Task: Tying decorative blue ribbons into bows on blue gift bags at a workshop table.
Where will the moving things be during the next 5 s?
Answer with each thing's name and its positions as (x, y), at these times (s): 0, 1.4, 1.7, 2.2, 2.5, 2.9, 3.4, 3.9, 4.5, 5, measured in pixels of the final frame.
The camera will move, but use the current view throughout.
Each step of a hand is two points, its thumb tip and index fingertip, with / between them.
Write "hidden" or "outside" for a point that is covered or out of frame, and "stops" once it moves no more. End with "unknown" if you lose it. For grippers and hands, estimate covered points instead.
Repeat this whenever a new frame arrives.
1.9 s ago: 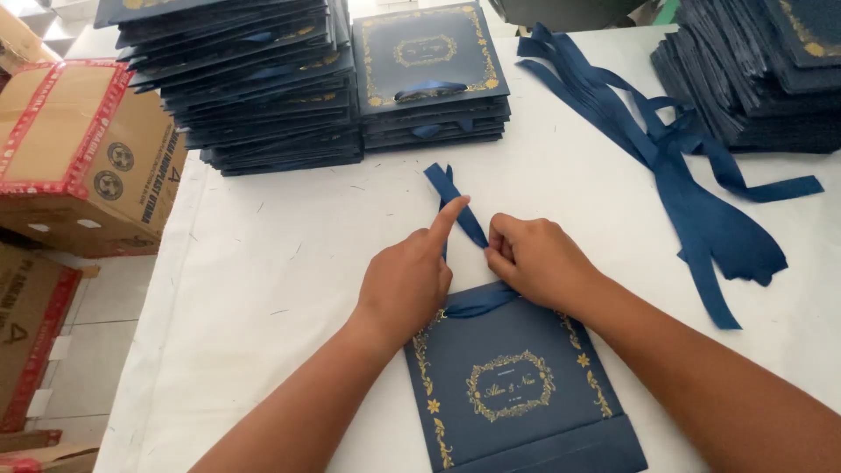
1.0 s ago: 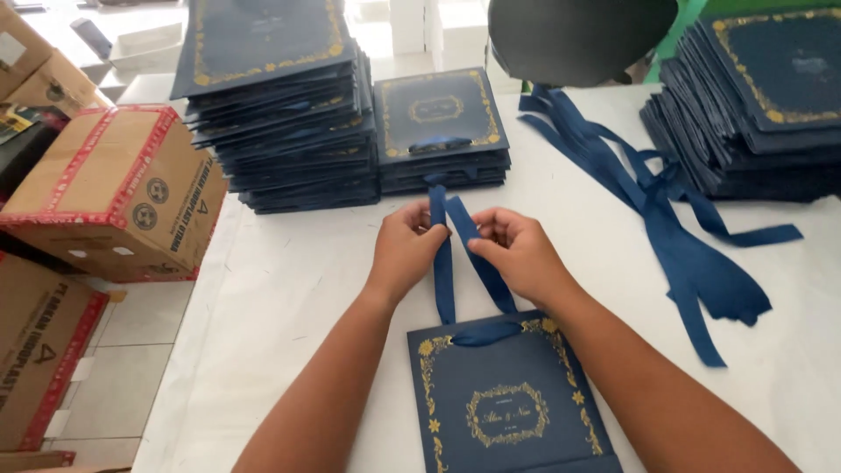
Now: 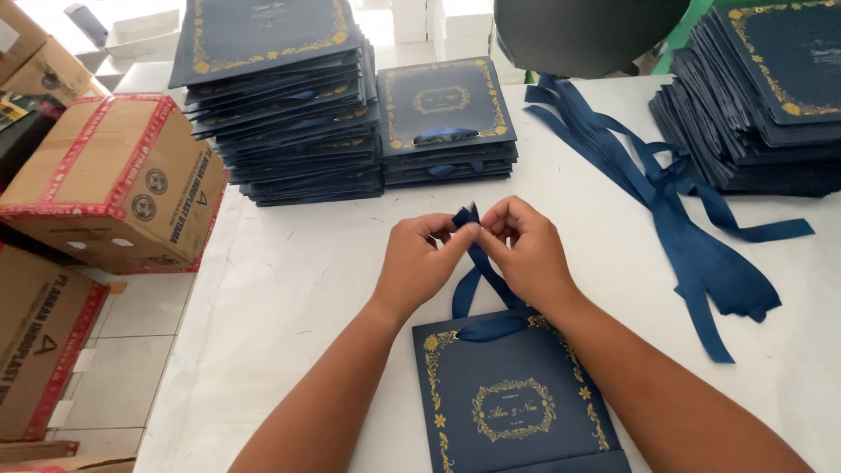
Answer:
navy gift bag with gold floral border: (513, 405) (513, 405) (513, 405) (513, 405) (510, 391) (506, 328) (502, 341) (496, 347) stops
blue satin ribbon: (477, 256) (479, 251) (478, 256) (473, 246) (468, 243) (459, 224) (466, 249) (451, 247) (448, 251) (455, 244)
left hand: (475, 225)/(471, 230) (454, 217)/(464, 208) (459, 235)/(462, 216) (465, 213)/(468, 214) (441, 204)/(453, 209) (436, 202)/(440, 210) (451, 250)/(455, 194) (440, 249)/(434, 172) (440, 255)/(445, 177) (450, 251)/(451, 174)
right hand: (472, 229)/(483, 231) (473, 225)/(468, 229) (470, 234)/(466, 239) (454, 257)/(464, 222) (469, 240)/(472, 222) (474, 236)/(472, 238) (462, 244)/(467, 251) (453, 247)/(455, 250) (452, 256)/(454, 266) (465, 247)/(463, 263)

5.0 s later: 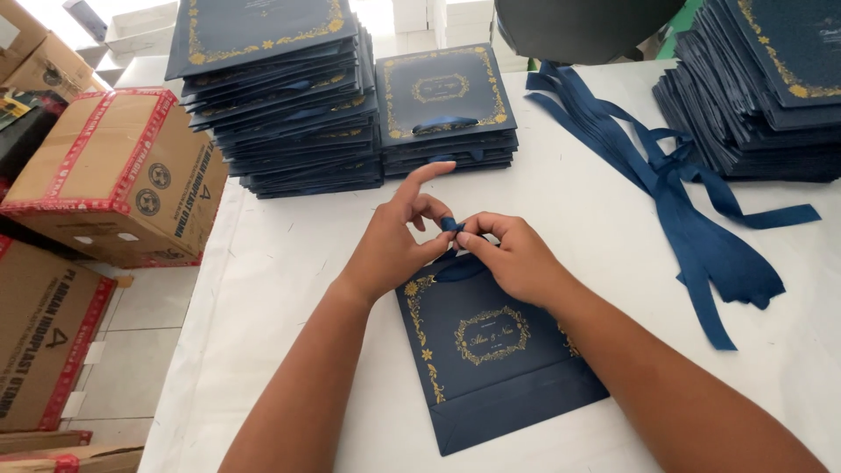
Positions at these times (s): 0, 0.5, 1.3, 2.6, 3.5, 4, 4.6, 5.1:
blue satin ribbon: (455, 234) (458, 231) (475, 232) (469, 225) (470, 234) (480, 230) (478, 227) (495, 219)
left hand: (449, 240)/(449, 162) (452, 232)/(452, 168) (470, 216)/(461, 186) (461, 206)/(462, 205) (472, 223)/(475, 189) (481, 227)/(488, 223) (480, 230)/(483, 232) (482, 229)/(480, 203)
right hand: (464, 237)/(463, 252) (468, 231)/(464, 244) (484, 219)/(484, 217) (478, 220)/(467, 222) (470, 209)/(463, 215) (478, 204)/(474, 211) (481, 201)/(481, 201) (492, 192)/(505, 198)

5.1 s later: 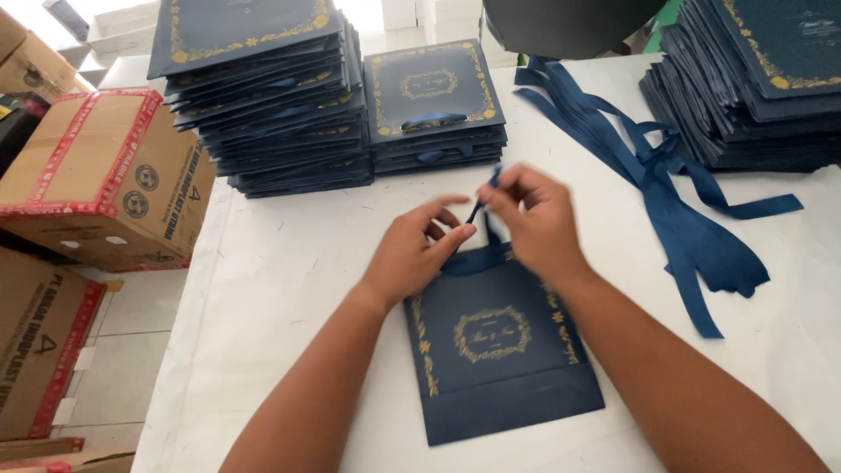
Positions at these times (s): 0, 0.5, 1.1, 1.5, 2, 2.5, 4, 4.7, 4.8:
navy gift bag with gold floral border: (497, 342) (595, 361) (576, 371) (589, 342) (565, 327) (503, 317) (507, 356) stops
blue satin ribbon: (484, 217) (647, 355) (556, 380) (548, 368) (538, 356) hidden hidden hidden hidden
blue satin ribbon: (704, 184) (704, 184) (704, 184) (704, 184) (704, 184) (704, 184) (560, 201) (581, 216) (582, 219)
left hand: (472, 227)/(469, 201) (503, 406)/(500, 403) (502, 450)/(511, 445) (503, 434)/(520, 431) (487, 349)/(481, 342) (390, 228)/(390, 205) (378, 189)/(395, 182) (481, 248)/(480, 232) (464, 238)/(473, 222)
right hand: (480, 190)/(494, 196) (664, 315)/(730, 305) outside/(586, 438) (551, 471)/(516, 424) (736, 402)/(630, 256) (506, 430)/(502, 364) (607, 200)/(601, 196) (472, 248)/(465, 219) (470, 260)/(468, 215)

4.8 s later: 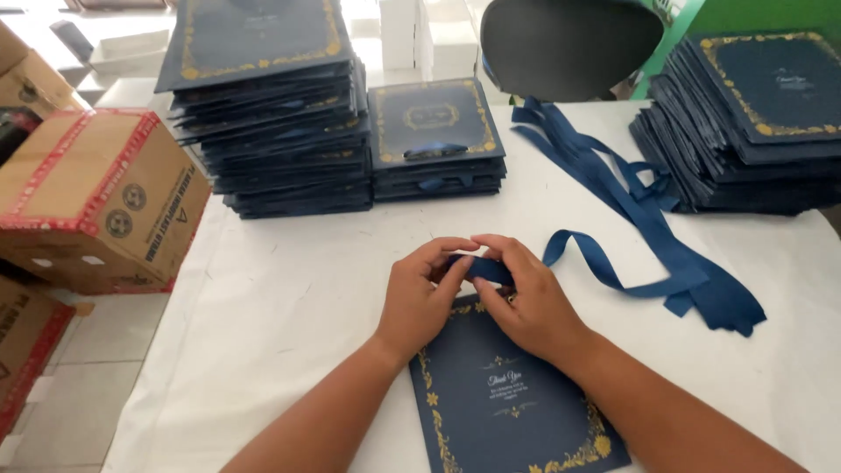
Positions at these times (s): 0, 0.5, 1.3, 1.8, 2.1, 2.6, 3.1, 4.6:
blue satin ribbon: (585, 247) (597, 249) (608, 254) (605, 253) (610, 250) (610, 252) stops
left hand: (469, 260)/(479, 245) (459, 246)/(460, 209) (471, 252)/(471, 222) (477, 262)/(477, 253) (482, 269)/(486, 263) (483, 263)/(479, 240) (483, 264)/(483, 258) (475, 279)/(485, 270)
right hand: (474, 283)/(473, 238) (498, 255)/(493, 248) (495, 256)/(486, 258) (493, 259)/(490, 260) (488, 268)/(488, 268) (494, 263)/(491, 270) (493, 267)/(493, 264) (493, 269)/(486, 275)

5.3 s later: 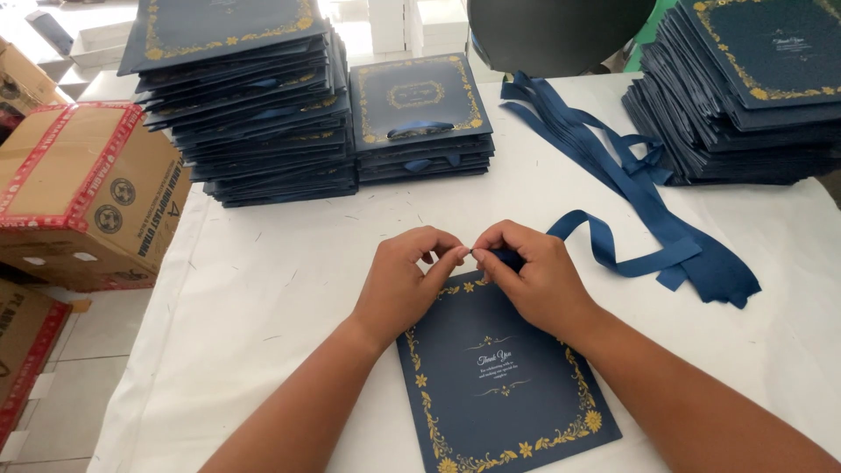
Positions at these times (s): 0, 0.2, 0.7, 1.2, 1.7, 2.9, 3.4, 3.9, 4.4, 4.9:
navy gift bag with gold floral border: (502, 368) (502, 368) (502, 368) (475, 373) (471, 371) (474, 371) (471, 369) (473, 370) stops
blue satin ribbon: (595, 230) (596, 231) (601, 238) (588, 238) (589, 238) (591, 240) (589, 239) (586, 239) (572, 261) (509, 283)
left hand: (464, 250)/(467, 252) (464, 255)/(467, 258) (484, 298)/(482, 258) (443, 299)/(451, 271) (440, 288)/(462, 274) (455, 289)/(472, 270) (454, 281)/(463, 257) (453, 283)/(464, 260) (425, 255)/(437, 218) (381, 226)/(380, 187)
right hand: (476, 249)/(474, 255) (471, 260)/(475, 258) (499, 231)/(497, 235) (466, 279)/(479, 286) (465, 280)/(477, 290) (468, 290)/(474, 292) (469, 286)/(476, 285) (467, 286)/(471, 283) (467, 296)/(471, 273) (473, 296)/(468, 277)

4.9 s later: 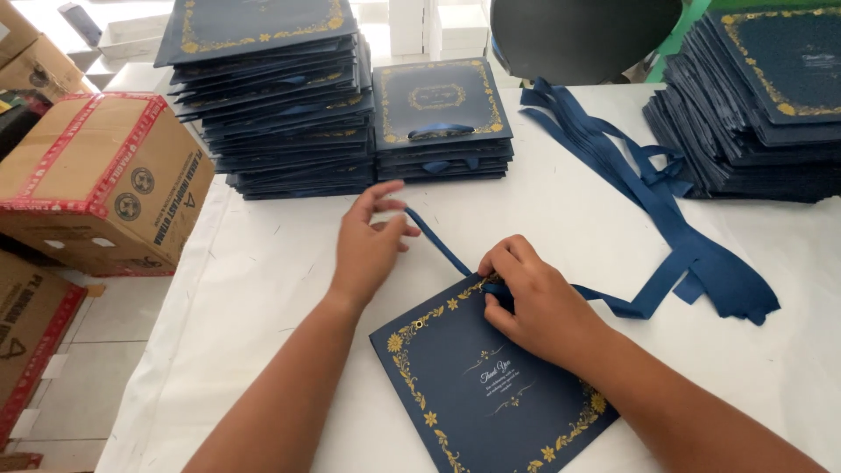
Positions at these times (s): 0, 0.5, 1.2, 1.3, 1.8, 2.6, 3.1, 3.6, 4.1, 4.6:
navy gift bag with gold floral border: (494, 371) (504, 369) (503, 371) (501, 368) (479, 358) (572, 389) stops
blue satin ribbon: (526, 286) (601, 278) (489, 244) (478, 241) (423, 241) (477, 267) (486, 269) (510, 258) (514, 258) (507, 263)
left hand: (400, 224)/(401, 185) (478, 298)/(479, 275) (484, 265)/(480, 249) (487, 260)/(486, 227) (392, 204)/(367, 167) (352, 206)/(310, 170) (457, 237)/(425, 170) (521, 275)/(501, 241) (476, 227)/(480, 245) (495, 243)/(489, 214)
right hand: (489, 298)/(484, 278) (519, 286)/(506, 261) (477, 304)/(478, 268) (476, 296)/(476, 260) (465, 307)/(461, 268) (519, 330)/(561, 294) (472, 287)/(460, 266) (501, 261)/(501, 256) (501, 252)/(511, 230) (512, 239)/(507, 241)

